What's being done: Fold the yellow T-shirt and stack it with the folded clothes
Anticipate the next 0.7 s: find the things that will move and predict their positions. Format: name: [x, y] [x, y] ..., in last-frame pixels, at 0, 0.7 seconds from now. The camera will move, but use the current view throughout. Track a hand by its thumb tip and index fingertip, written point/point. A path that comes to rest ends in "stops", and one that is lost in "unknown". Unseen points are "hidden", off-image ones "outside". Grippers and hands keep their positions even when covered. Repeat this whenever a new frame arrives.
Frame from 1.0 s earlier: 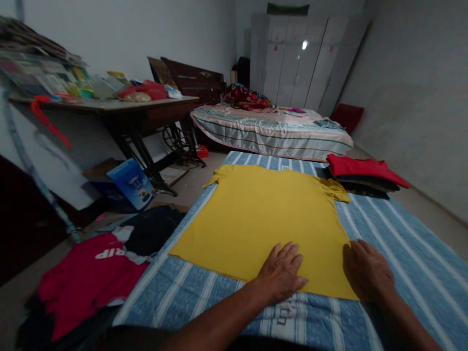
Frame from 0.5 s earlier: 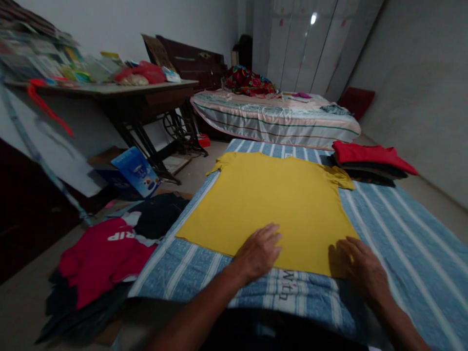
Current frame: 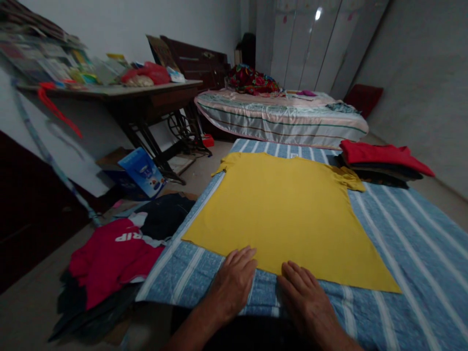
left hand: [251, 272]/[259, 268] [224, 247]/[227, 240]
right hand: [289, 291]/[277, 279] [258, 272]/[253, 258]

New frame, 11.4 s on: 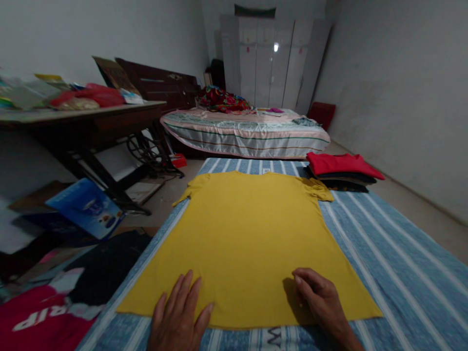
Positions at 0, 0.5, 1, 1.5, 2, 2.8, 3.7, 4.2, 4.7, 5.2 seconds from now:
left hand: [203, 308]/[200, 283] [203, 307]/[200, 283] [201, 307]/[199, 284] [234, 262]/[228, 242] [246, 269]/[238, 246] stops

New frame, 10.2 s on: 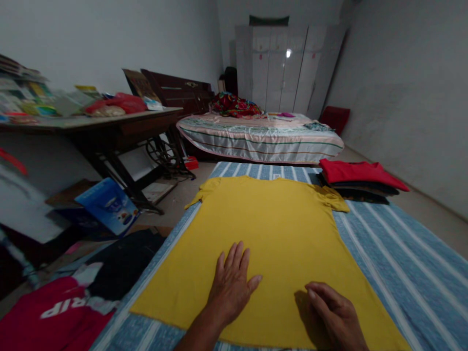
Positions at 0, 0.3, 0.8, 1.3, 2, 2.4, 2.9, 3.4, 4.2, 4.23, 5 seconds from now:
right hand: [309, 291]/[304, 294] [309, 291]/[304, 293] [309, 292]/[303, 294] [311, 260]/[308, 254] [311, 256]/[320, 241] stops

